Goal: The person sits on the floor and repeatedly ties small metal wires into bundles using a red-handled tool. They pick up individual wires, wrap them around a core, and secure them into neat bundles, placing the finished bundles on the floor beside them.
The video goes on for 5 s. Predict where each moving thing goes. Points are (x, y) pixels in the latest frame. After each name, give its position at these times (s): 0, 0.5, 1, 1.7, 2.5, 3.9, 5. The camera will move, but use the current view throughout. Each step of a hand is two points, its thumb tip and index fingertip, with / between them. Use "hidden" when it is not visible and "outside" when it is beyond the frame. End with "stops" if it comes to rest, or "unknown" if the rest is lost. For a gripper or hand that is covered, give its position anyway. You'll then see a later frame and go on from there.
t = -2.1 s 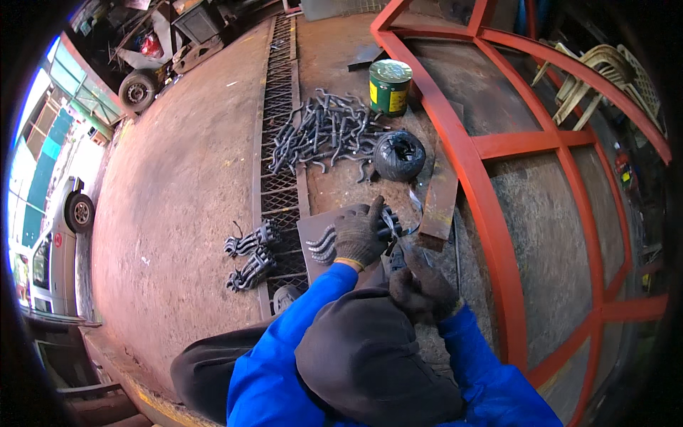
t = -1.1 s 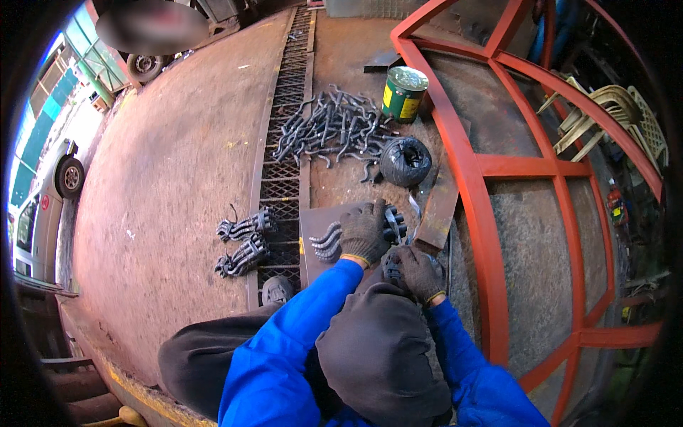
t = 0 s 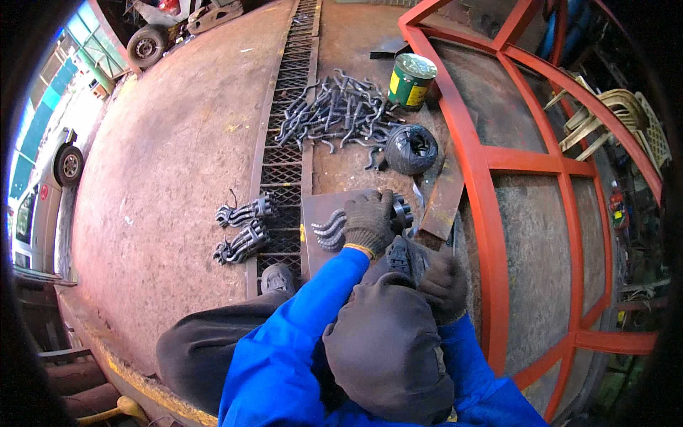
strand of black plastic twine: (419, 243) (416, 244) (394, 247) (401, 245) (411, 251) stops
right hand: (432, 262)/(427, 258) (422, 261)/(426, 251) (398, 251)/(395, 240) (400, 264)/(402, 260) (402, 272)/(403, 270) (421, 286)/(421, 282) (427, 273)/(428, 272)

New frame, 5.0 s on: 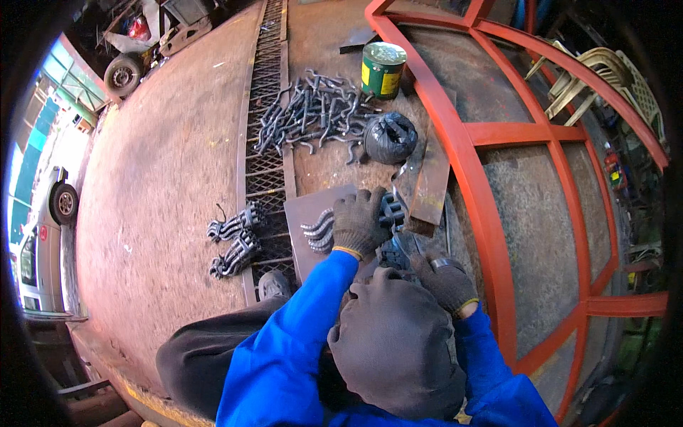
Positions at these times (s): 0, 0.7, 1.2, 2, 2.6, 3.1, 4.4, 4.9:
bundle of curved metal rods: (355, 222) (354, 223) (352, 224) (352, 222) (353, 222) (351, 225) (348, 229) (341, 232)
left hand: (386, 225)/(380, 193) (389, 238)/(381, 191) (390, 237)/(375, 191) (386, 230)/(376, 192) (386, 230)/(383, 184) (381, 230)/(383, 187) (386, 230)/(378, 187) (375, 236)/(369, 188)
right hand: (419, 262)/(422, 261) (398, 240)/(399, 236) (395, 248)/(393, 238) (403, 261)/(400, 263) (402, 274)/(404, 266) (389, 244)/(390, 238) (386, 246)/(388, 228) (378, 246)/(379, 229)

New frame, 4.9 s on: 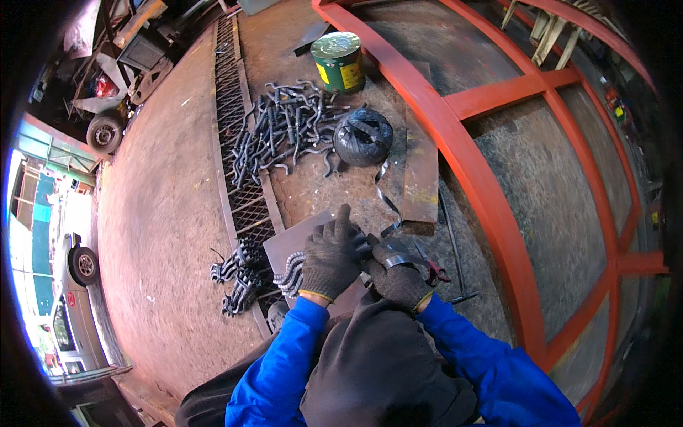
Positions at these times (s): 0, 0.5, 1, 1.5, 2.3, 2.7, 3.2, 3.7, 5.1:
bundle of curved metal rods: (326, 259) (323, 257) (325, 257) (326, 255) (326, 249) (323, 249) (328, 250) (329, 253) (339, 239)
strand of black plastic twine: (393, 256) (388, 241) (383, 246) (396, 252) (379, 254) (372, 242) (372, 264) (378, 281) (381, 280)
left hand: (364, 254)/(345, 206) (360, 255)/(340, 223) (361, 249)/(345, 216) (363, 253)/(348, 217) (359, 259)/(343, 216) (354, 259)/(340, 217) (365, 250)/(340, 219) (367, 249)/(344, 224) (378, 251)/(363, 208)
right hand: (369, 265)/(369, 244) (367, 244)/(365, 226) (361, 248)/(362, 229) (380, 257)/(379, 247) (368, 267)/(366, 266) (361, 263)/(361, 255) (376, 280)/(373, 273) (373, 310)/(374, 301) (387, 317)/(384, 309)

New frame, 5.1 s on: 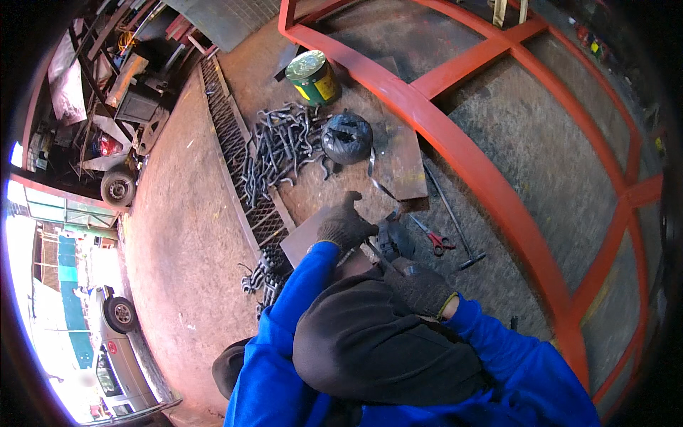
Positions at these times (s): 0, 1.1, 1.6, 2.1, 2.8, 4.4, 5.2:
bundle of curved metal rods: (341, 230) (337, 243) (338, 245) (337, 245) (336, 244) (345, 232) (337, 237)
strand of black plastic twine: (380, 254) (382, 228) (387, 231) (381, 235) (380, 240) (384, 241) (378, 253)
left hand: (377, 232)/(358, 199) (363, 243)/(336, 212) (365, 245)/(336, 214) (363, 246)/(338, 209) (360, 242)/(342, 215) (375, 220)/(350, 200) (360, 213)/(347, 206)
right hand: (392, 286)/(389, 280) (366, 242)/(374, 244) (378, 244)/(382, 241) (371, 238)/(376, 236) (383, 242)/(385, 236) (384, 258)/(384, 245) (386, 292)/(385, 285)

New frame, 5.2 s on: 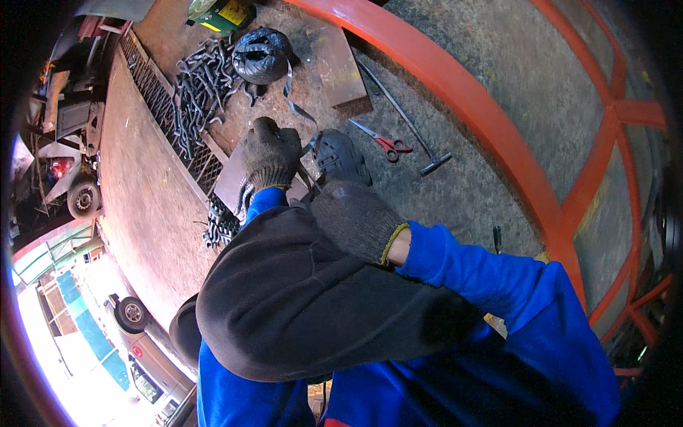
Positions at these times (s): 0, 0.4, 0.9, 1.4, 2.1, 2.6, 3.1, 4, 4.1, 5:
bundle of curved metal rods: (268, 165) (269, 163) (277, 156) (278, 159) (276, 166) (285, 166) (287, 170) (281, 177) stops
strand of black plastic twine: (305, 176) (308, 174) (318, 171) (335, 171) (324, 176) (278, 122) (291, 119) (296, 114) (277, 108) (321, 115)
left hand: (287, 132)/(272, 128) (286, 130)/(270, 127) (297, 127)/(281, 122) (312, 153)/(274, 119) (304, 144)/(277, 125) (312, 144)/(280, 127) (311, 147)/(275, 128) (316, 158)/(275, 131) (315, 158)/(275, 133) (320, 163)/(277, 131)
right hand: (325, 222)/(324, 213) (324, 227)/(319, 211) (327, 215)/(323, 198) (345, 201)/(337, 190) (341, 198)/(353, 190) (290, 152)/(300, 133) (271, 120)/(282, 110) (285, 120)/(282, 128) (257, 104)/(248, 112) (304, 130)/(288, 130)

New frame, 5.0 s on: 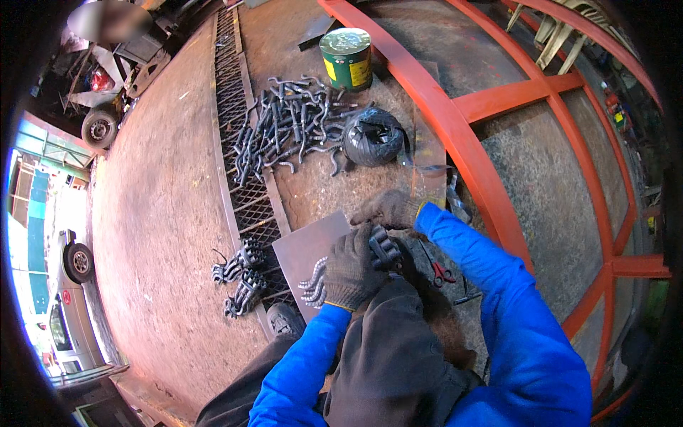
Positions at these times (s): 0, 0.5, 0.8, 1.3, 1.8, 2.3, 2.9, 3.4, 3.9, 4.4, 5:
strand of black plastic twine: (397, 222) (417, 247) (416, 275) (443, 237) (425, 257) (412, 261) (406, 272) (408, 275) (392, 228) (373, 207) (363, 217)
left hand: (390, 270)/(367, 224) (388, 265)/(366, 225) (391, 255)/(370, 223) (389, 253)/(369, 219) (387, 251)/(368, 220) (388, 252)/(367, 218) (388, 254)/(369, 222) (388, 258)/(371, 224) (385, 249)/(371, 224) (391, 260)/(372, 228) (394, 264)/(383, 229)
right hand: (376, 227)/(361, 219) (387, 271)/(382, 261) (476, 265)/(460, 275) (488, 231)/(488, 219) (436, 239)/(438, 230) (408, 284)/(405, 277) (405, 294)/(403, 292) (405, 299)/(405, 296) (402, 246)/(399, 235) (384, 221)/(374, 201) (310, 204)/(307, 201)

